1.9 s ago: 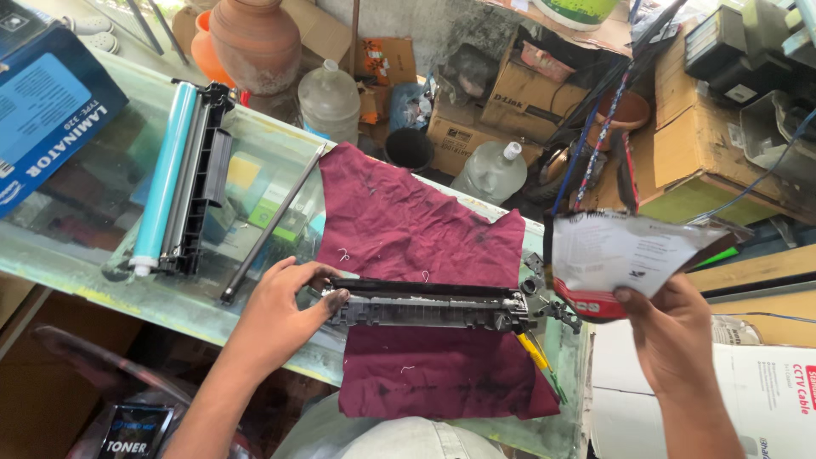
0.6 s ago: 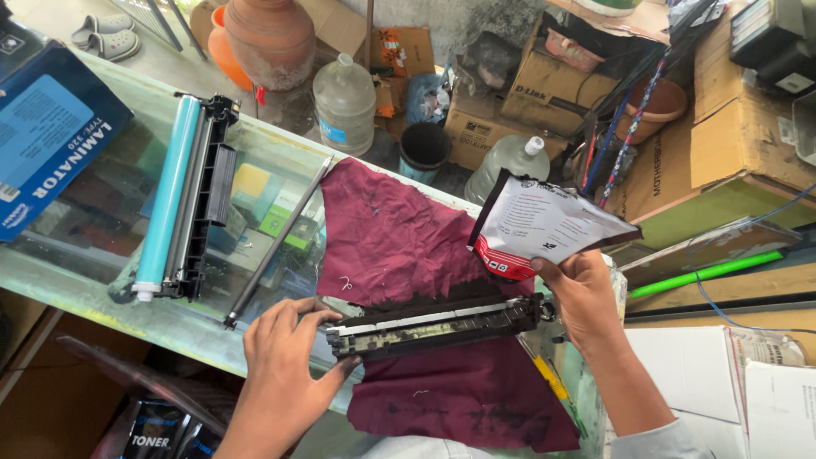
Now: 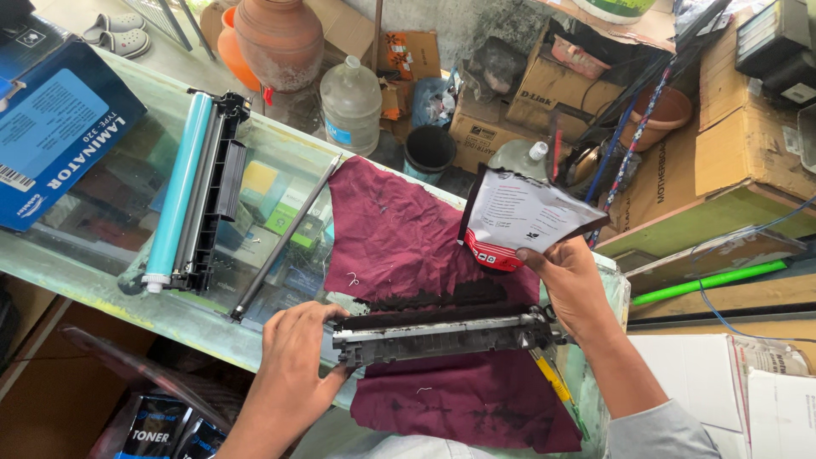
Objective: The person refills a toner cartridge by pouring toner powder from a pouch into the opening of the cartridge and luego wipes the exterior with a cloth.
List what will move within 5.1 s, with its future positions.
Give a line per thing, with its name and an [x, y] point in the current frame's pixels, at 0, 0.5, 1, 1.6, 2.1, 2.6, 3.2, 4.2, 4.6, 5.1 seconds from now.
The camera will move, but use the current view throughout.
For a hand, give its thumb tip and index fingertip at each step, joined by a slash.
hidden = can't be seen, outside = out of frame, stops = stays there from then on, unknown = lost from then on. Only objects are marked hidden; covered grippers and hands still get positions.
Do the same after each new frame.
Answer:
black toner cartridge hopper: [442, 337] [442, 345] [439, 340] [441, 339] [434, 340] [428, 342] stops
right hand: [517, 254]/[529, 212] [523, 264]/[536, 226] [546, 373]/[558, 296] [534, 369]/[548, 308] [526, 370]/[544, 309] [519, 373]/[532, 312] stops

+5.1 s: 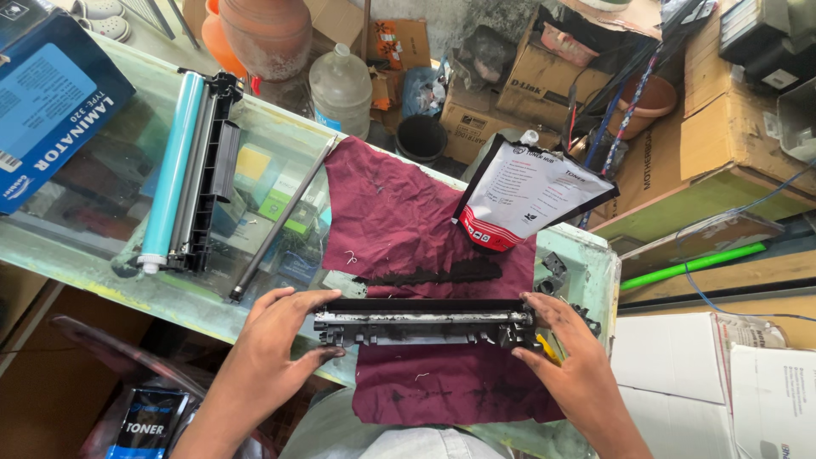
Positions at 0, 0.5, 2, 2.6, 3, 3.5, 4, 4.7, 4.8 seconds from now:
white and red toner powder pouch: [527, 194] [527, 194] [522, 195] [542, 214] [593, 288] [588, 294] [570, 295] [562, 296] [560, 294]
right hand: [516, 354]/[527, 296] [517, 355]/[526, 297] [540, 228]/[537, 214] [582, 224]/[573, 216] [668, 276]/[646, 272] [665, 288]/[645, 267] [645, 281]/[632, 258] [632, 274]/[627, 251] [629, 274]/[625, 253]

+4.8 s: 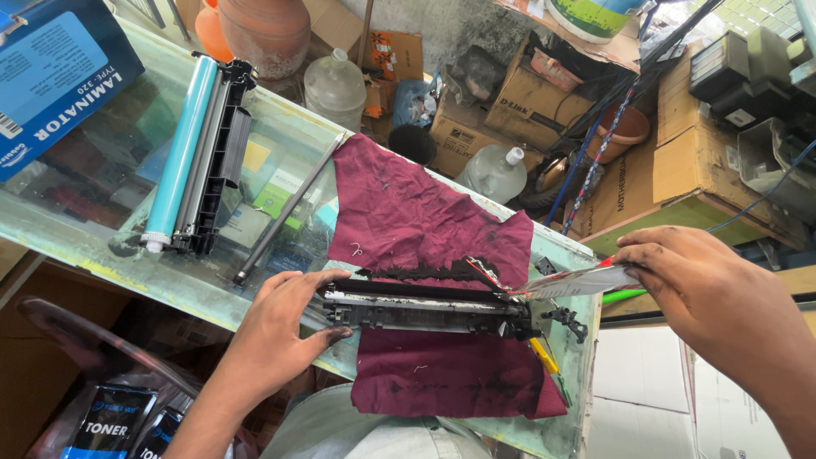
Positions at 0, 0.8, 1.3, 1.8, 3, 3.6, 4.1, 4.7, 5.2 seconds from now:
white and red toner powder pouch: [581, 280] [559, 280] [550, 280] [543, 280] [519, 280] [508, 279] [499, 276] [486, 275] [472, 274]
right hand: [629, 274]/[624, 255] [614, 264]/[610, 252] [623, 271]/[599, 248] [614, 274]/[593, 250] [592, 273]/[573, 245] [582, 277]/[559, 245] [575, 271]/[548, 244] [554, 269]/[526, 236] [542, 266]/[516, 241]

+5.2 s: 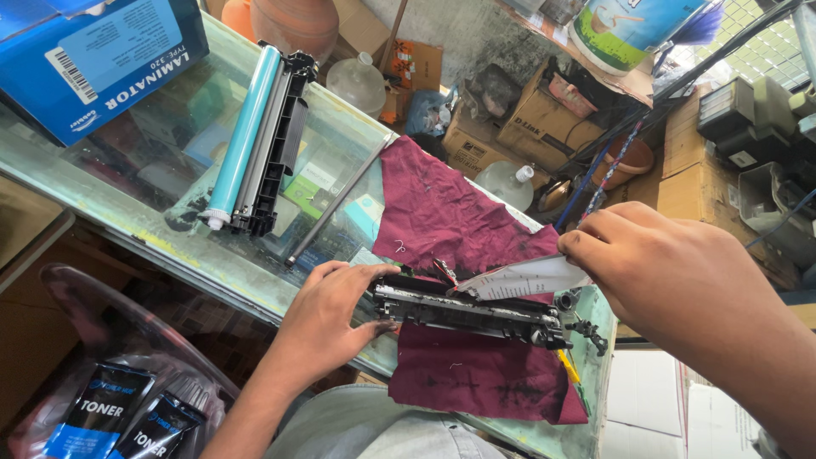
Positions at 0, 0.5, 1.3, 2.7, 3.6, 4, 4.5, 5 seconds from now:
white and red toner powder pouch: [528, 277] [512, 276] [492, 274] [466, 268] [460, 264] [454, 261] [451, 262] [444, 260]
left hand: [394, 327]/[394, 269] [393, 327]/[394, 267] [390, 326]/[393, 267] [389, 326]/[390, 269] [388, 329]/[384, 267] [388, 331]/[384, 268] [386, 329]/[383, 278] [386, 329]/[378, 286]
right hand: [600, 275]/[575, 249] [590, 270]/[558, 243] [576, 264]/[535, 239] [546, 252]/[509, 229] [543, 250]/[506, 226] [533, 245]/[497, 221] [534, 248]/[500, 228] [527, 245]/[496, 224]

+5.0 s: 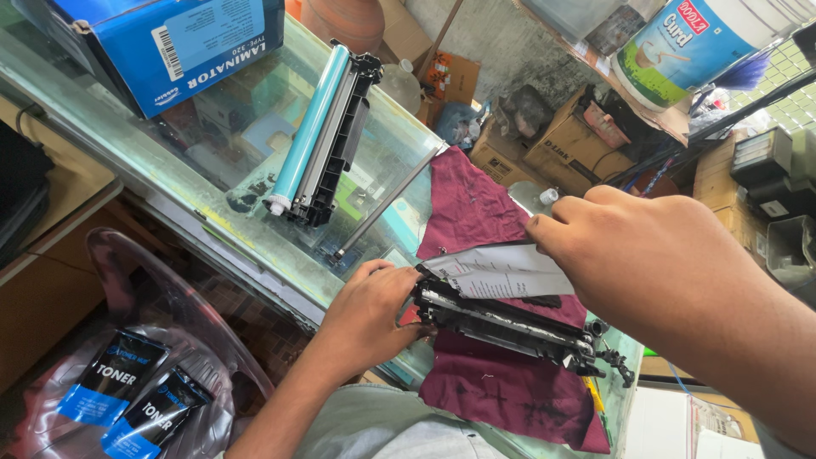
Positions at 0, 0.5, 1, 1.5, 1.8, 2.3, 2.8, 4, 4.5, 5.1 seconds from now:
white and red toner powder pouch: [502, 272] [498, 268] [495, 266] [494, 266] [496, 267] [518, 276] [534, 283] [558, 292] [570, 296] [584, 301]
left hand: [428, 332]/[425, 289] [426, 329]/[423, 289] [427, 330]/[426, 285] [426, 330]/[425, 287] [425, 331]/[426, 286] [428, 330]/[432, 275] stops
right hand: [591, 266]/[559, 243] [583, 263]/[559, 243] [583, 269]/[557, 236] [580, 264]/[555, 237] [585, 264]/[557, 237] [598, 274]/[577, 251] [620, 288]/[593, 257] [641, 291]/[610, 264] [656, 303]/[620, 272] [669, 305]/[645, 282]

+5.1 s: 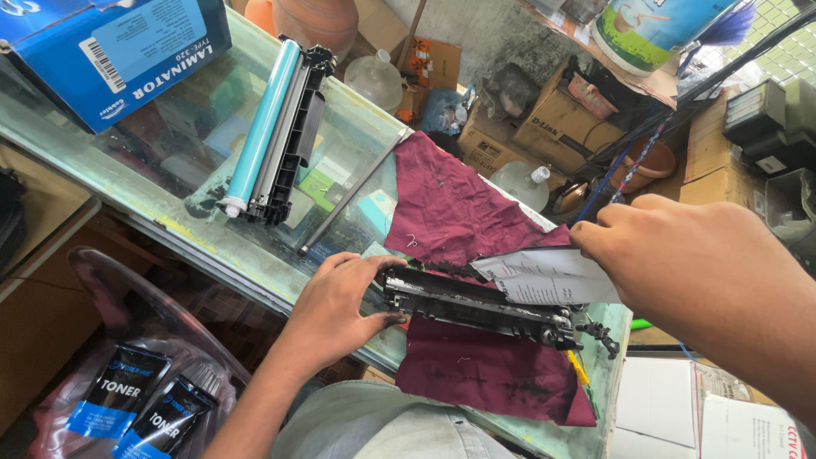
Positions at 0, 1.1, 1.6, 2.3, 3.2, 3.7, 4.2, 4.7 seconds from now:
white and red toner powder pouch: [549, 275] [570, 280] [578, 282] [588, 286] [598, 288] [598, 288] [578, 282] [558, 277]
right hand: [632, 272]/[609, 250] [649, 280]/[613, 250] [659, 281]/[625, 256] [671, 279]/[645, 268] [679, 283]/[661, 271] [677, 283]/[660, 271] [660, 275]/[634, 260] [640, 275]/[608, 254]

